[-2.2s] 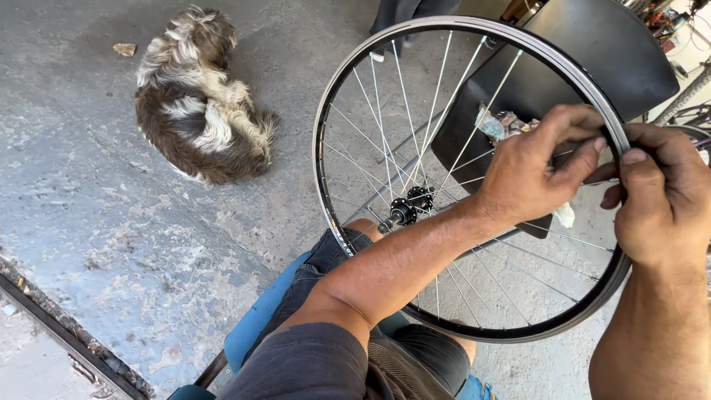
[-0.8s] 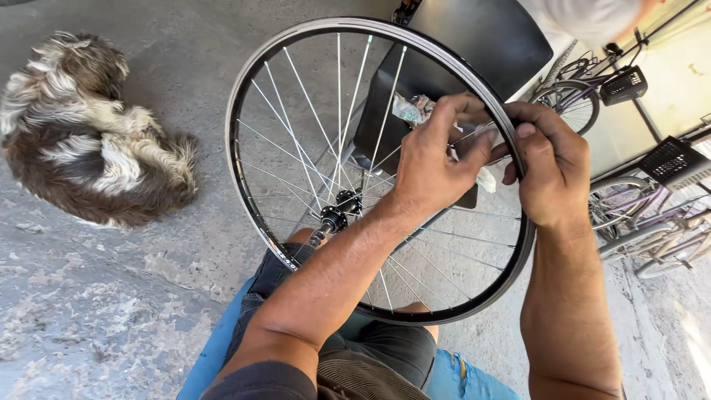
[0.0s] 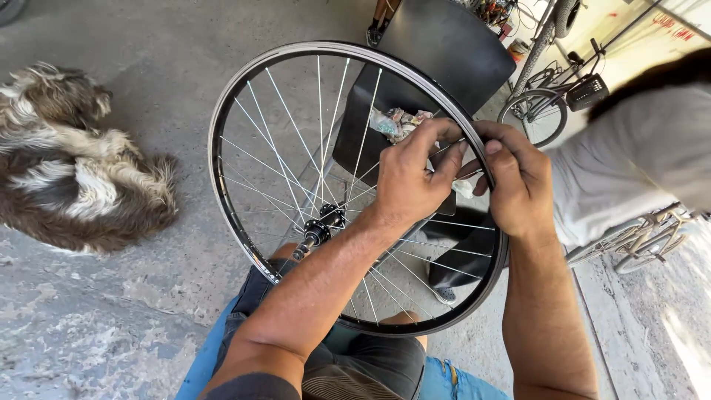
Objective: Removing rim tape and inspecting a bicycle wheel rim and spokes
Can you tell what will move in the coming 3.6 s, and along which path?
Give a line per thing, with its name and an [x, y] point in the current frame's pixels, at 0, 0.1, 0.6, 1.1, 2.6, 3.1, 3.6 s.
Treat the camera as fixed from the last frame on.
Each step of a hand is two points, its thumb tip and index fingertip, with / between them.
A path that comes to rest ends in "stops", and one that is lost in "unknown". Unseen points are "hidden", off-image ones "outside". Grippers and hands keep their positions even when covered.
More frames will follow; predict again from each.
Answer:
spoked bicycle wheel with black and silver rim: [353, 191] [356, 195] [377, 196] [405, 216] [432, 243] [436, 248] [477, 328]
left hand: [463, 145]/[461, 131] [462, 142]/[464, 131] [469, 154]/[473, 135] [416, 249]/[401, 251] [436, 283]/[422, 288] [453, 282]/[447, 286] [409, 173]/[412, 176]
right hand: [491, 144]/[472, 129] [492, 146]/[473, 130] [500, 152]/[492, 131] [510, 160]/[485, 185] [556, 274]/[523, 286] [512, 209]/[516, 237] [556, 294]/[550, 308]

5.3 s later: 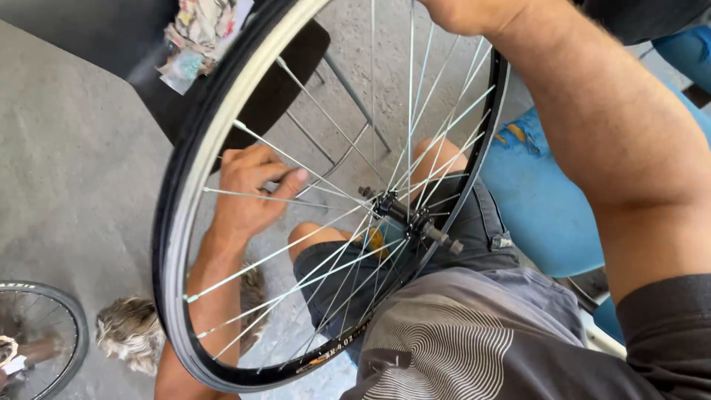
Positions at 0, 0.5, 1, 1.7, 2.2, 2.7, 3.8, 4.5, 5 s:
spoked bicycle wheel with black and silver rim: [339, 178] [326, 168] [320, 156] [330, 163] [284, 176] [286, 151] [288, 184] [304, 175] [303, 177]
thin metal hand tool: hidden hidden hidden [419, 203] [467, 230] [453, 96] [253, 155] [302, 140] hidden
left hand: [309, 176]/[299, 185] [328, 179]/[317, 186] [347, 168]/[344, 170] [328, 132]/[338, 121] [189, 220]/[120, 197] [134, 194]/[104, 167] outside/[151, 47] outside/[210, 29] outside/[209, 23]

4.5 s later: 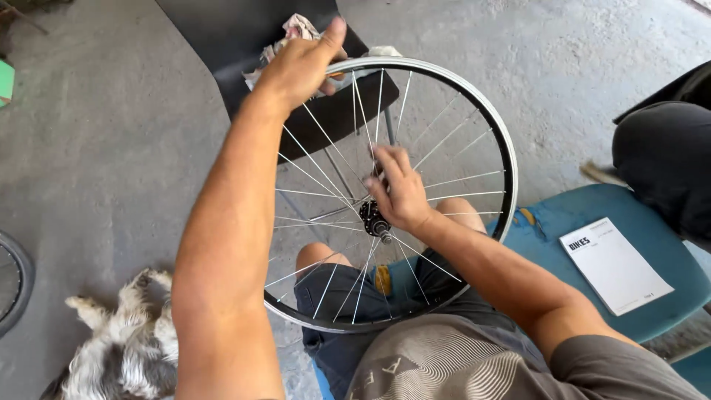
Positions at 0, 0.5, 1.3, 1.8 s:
left hand: [342, 20]/[351, 64] [348, 14]/[357, 60] [363, 38]/[340, 64] [362, 123]/[369, 140]
right hand: [368, 179]/[375, 146] [366, 163]/[368, 133] [384, 162]/[386, 127] [395, 193]/[389, 158]

